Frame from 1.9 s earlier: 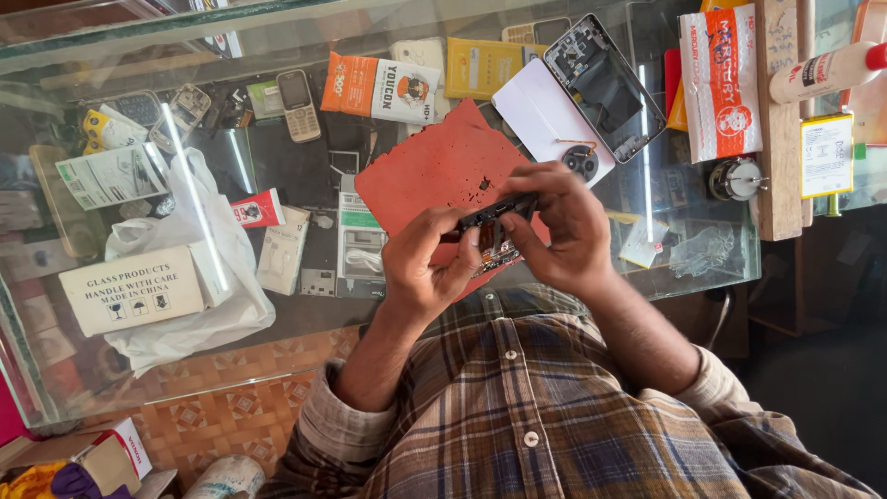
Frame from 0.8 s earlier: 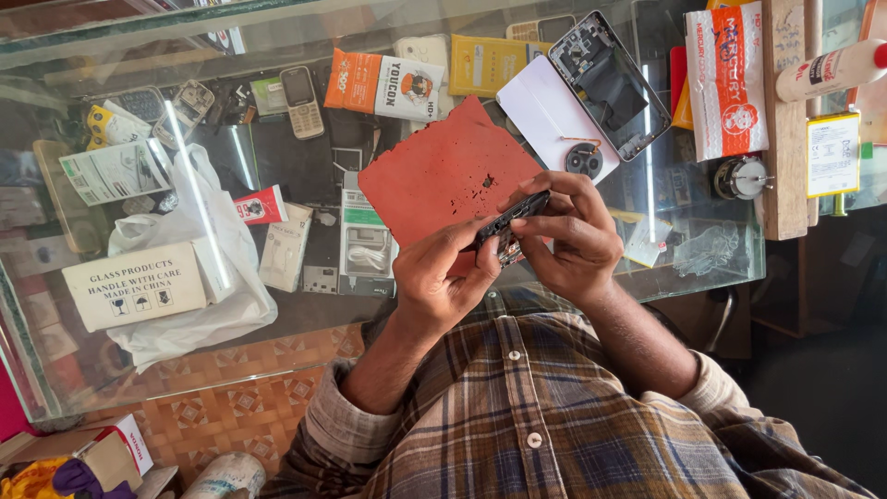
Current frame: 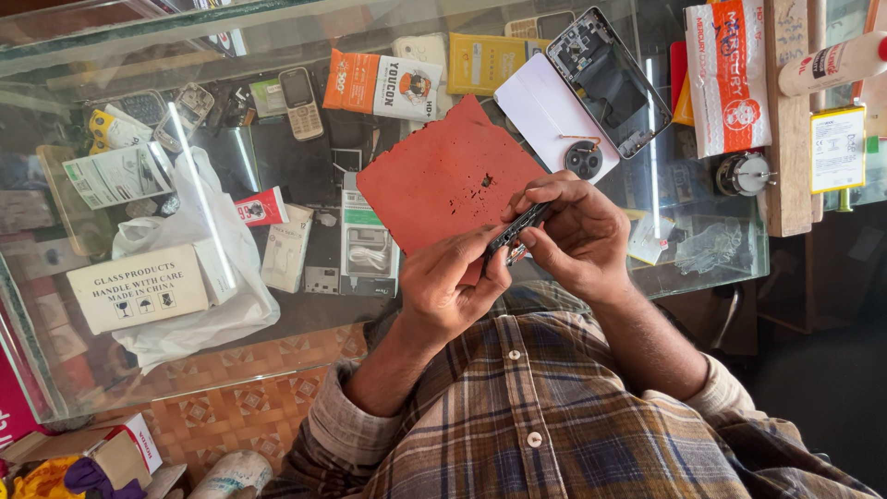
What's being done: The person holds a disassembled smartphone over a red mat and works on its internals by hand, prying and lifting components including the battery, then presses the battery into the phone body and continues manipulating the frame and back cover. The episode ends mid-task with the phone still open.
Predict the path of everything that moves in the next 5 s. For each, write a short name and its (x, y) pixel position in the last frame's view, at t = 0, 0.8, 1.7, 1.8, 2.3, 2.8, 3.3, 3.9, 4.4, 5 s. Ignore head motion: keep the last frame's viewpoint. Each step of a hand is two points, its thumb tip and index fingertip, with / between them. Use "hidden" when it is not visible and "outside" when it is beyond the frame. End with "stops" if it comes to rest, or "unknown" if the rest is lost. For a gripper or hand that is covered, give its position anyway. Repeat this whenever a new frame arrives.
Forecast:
opened smartphone body: (516, 234) (516, 239) (520, 238) (520, 238) (523, 232) (521, 228) (543, 225) (535, 238) (521, 246) (528, 254)
left hand: (506, 250)/(496, 227) (511, 255)/(502, 232) (512, 256)/(506, 233) (512, 256)/(506, 233) (492, 250)/(500, 224) (492, 242)/(497, 213) (495, 249)/(511, 215) (491, 232)/(491, 211) (486, 223)/(467, 253) (490, 231)/(495, 219)
right hand: (526, 234)/(533, 196) (529, 235)/(533, 204) (533, 237)/(536, 209) (532, 236)/(536, 208) (535, 233)/(535, 203) (535, 225)/(540, 199) (570, 179)/(578, 144) (556, 200)/(564, 162) (544, 226)/(547, 191) (552, 232)/(562, 198)

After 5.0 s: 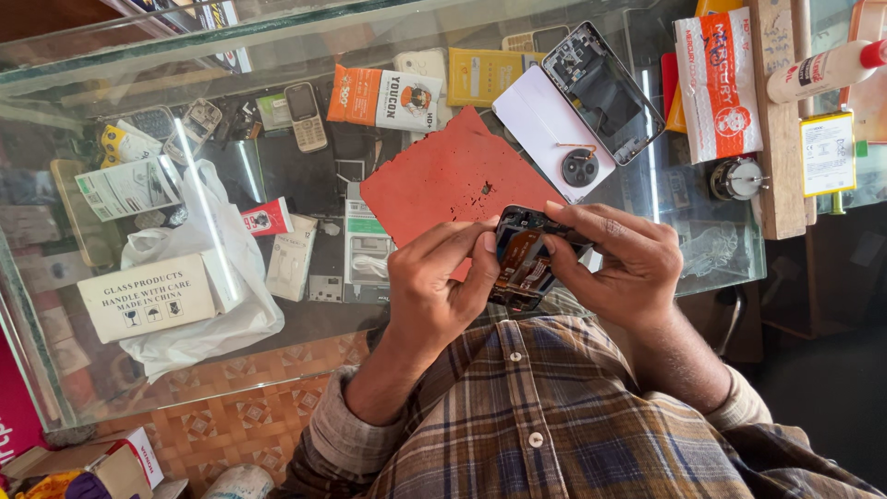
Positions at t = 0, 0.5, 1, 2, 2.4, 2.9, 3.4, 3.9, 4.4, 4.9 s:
opened smartphone body: (527, 256) (522, 260) (520, 263) (539, 249) stops
left hand: (489, 234)/(494, 223) (488, 232)/(489, 230) (489, 235)/(485, 238) (510, 244)/(500, 235) (516, 251)/(499, 234) (520, 250)/(505, 244) stops
right hand: (550, 235)/(559, 202) (543, 241)/(547, 209) (540, 241)/(544, 211) (533, 237)/(549, 208) (527, 234)/(551, 205) (540, 245)/(551, 213) (539, 248)/(549, 218) (538, 252)/(547, 217) (537, 254)/(546, 221) (532, 249)/(541, 214)

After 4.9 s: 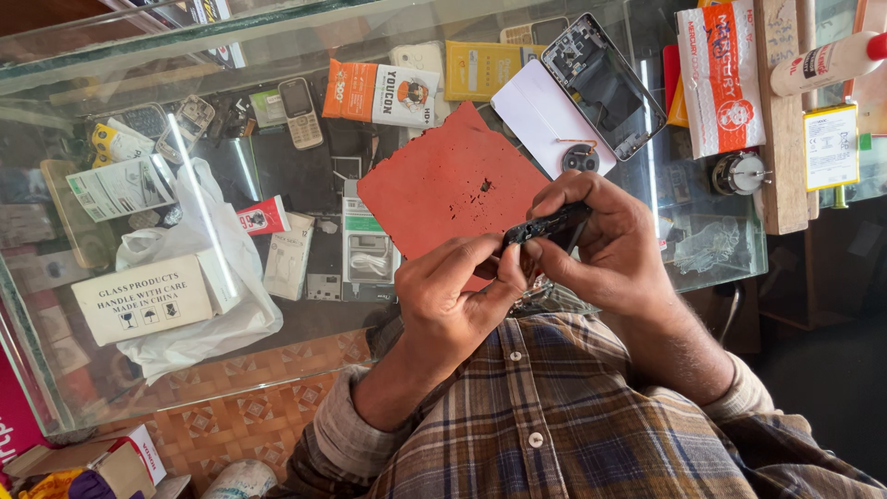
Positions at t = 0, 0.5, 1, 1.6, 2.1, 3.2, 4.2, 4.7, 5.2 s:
opened smartphone body: (542, 244) (546, 248) (543, 251) (535, 252) (513, 262) (520, 281) (511, 290) (471, 211) (468, 221)
left hand: (523, 252)/(505, 245) (520, 252)/(512, 242) (516, 250)/(512, 238) (506, 235)/(505, 216) (474, 221)/(540, 230) (491, 244)/(555, 263) (495, 241)/(543, 264) (331, 198)/(446, 198) (488, 240)/(466, 182)
right hand: (534, 248)/(542, 213) (538, 252)/(549, 211) (545, 248)/(552, 212) (543, 229)/(548, 196) (524, 214)/(538, 196) (555, 226)/(545, 200) (549, 256)/(530, 229) (550, 230)/(538, 196) (542, 234)/(558, 209)

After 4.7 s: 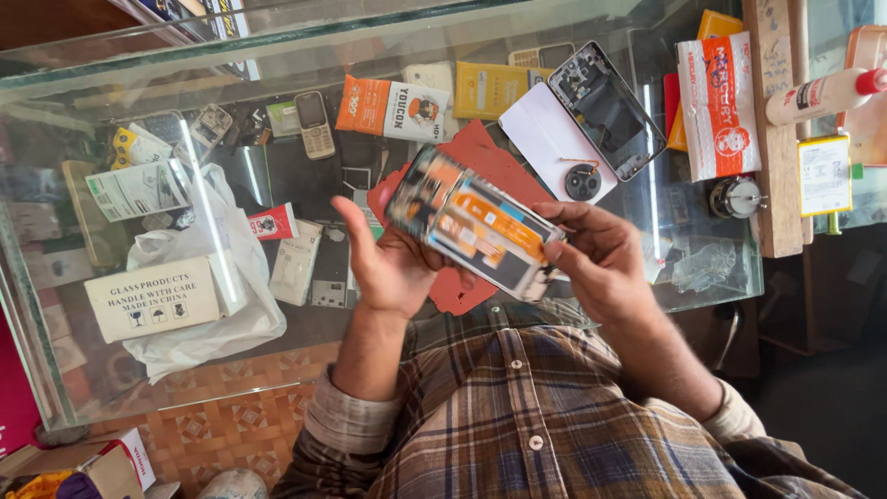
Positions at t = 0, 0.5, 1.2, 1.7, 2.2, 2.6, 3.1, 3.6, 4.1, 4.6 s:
opened smartphone body: (475, 225) (473, 233) (446, 223) (432, 221) (429, 224) (435, 223) (445, 223) (467, 234) (474, 235) (492, 255)
yellow-edged phone battery: (825, 175) (825, 175) (825, 175) (825, 175) (839, 178) (875, 192) (477, 277) (475, 266) (479, 256) (494, 276)
left hand: (342, 207)/(452, 211) (492, 253)/(472, 196) (373, 206)/(457, 178) (374, 201)/(437, 180) (371, 204)/(438, 184) (377, 206)/(443, 182) (378, 213)/(461, 184) (468, 245)/(487, 204) (473, 230)/(491, 204) (495, 254)/(513, 225)
right hand: (551, 245)/(541, 212) (544, 249)/(560, 226) (602, 221)/(617, 201) (795, 207)/(847, 197) (855, 176)/(875, 180) (886, 223)/outside (491, 322)/(480, 268) (495, 308)/(480, 255) (495, 302)/(482, 248) (547, 250)/(553, 226)

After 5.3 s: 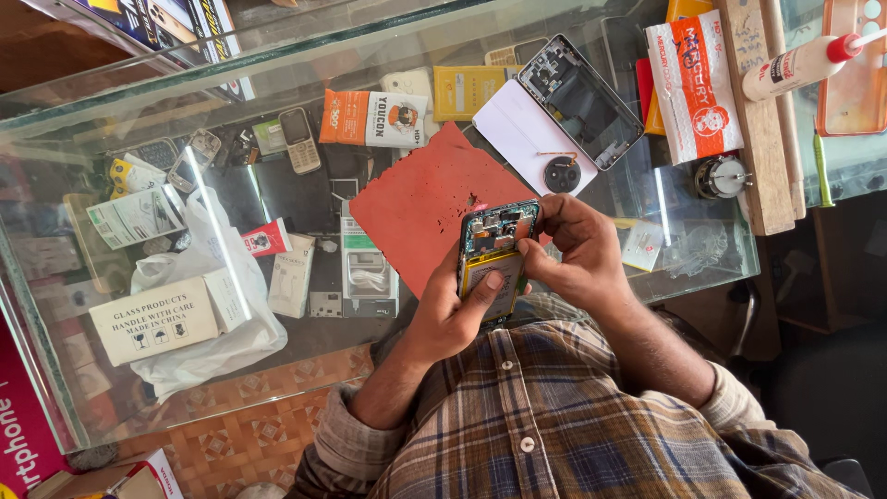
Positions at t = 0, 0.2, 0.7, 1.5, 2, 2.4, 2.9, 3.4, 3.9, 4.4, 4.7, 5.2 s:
opened smartphone body: (493, 261) (492, 259) (438, 238) (447, 236) (458, 233) (474, 235) (492, 248) (502, 262) stops
yellow-edged phone battery: (491, 284) (490, 282) (446, 255) (451, 253) (462, 251) (479, 254) (493, 266) (502, 281) (503, 289) stops
small orange flex cable: (556, 154) (556, 154) (556, 154) (546, 157) hidden hidden hidden hidden hidden (473, 271) (471, 272) hidden
left hand: (499, 275)/(507, 234) (497, 274)/(505, 233) (432, 232)/(454, 205) (442, 227)/(450, 206) (407, 228)/(457, 201) (457, 245)/(468, 207) (482, 280)/(482, 217) (410, 235)/(505, 227) (483, 268)/(513, 233) (449, 242)/(511, 236) (473, 260)/(512, 240) (491, 270)/(509, 239)
right hand: (522, 246)/(524, 221) (517, 244)/(520, 220) (592, 165)/(649, 101) (542, 165)/(540, 154) (505, 214)/(513, 209) (478, 250)/(463, 226) (496, 244)/(472, 214) (493, 250)/(488, 233) (521, 269)/(493, 246) (515, 276)/(493, 258) (519, 277)/(502, 263) (513, 246)/(505, 226)

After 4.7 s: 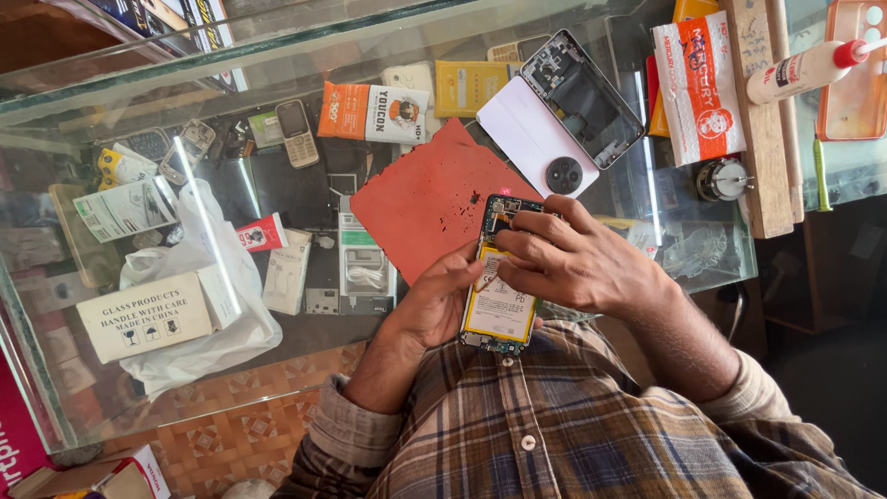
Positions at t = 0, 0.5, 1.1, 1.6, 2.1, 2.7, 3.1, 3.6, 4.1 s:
left hand: (476, 259)/(514, 239) (493, 269)/(512, 238) (497, 280)/(514, 240) (500, 278)/(517, 246) (504, 276)/(520, 249) stops
right hand: (523, 277)/(506, 263) (517, 246)/(511, 226) (511, 255)/(521, 202) (507, 257)/(517, 209) (507, 255)/(521, 210) (508, 252)/(523, 210) (514, 257)/(527, 207) stops

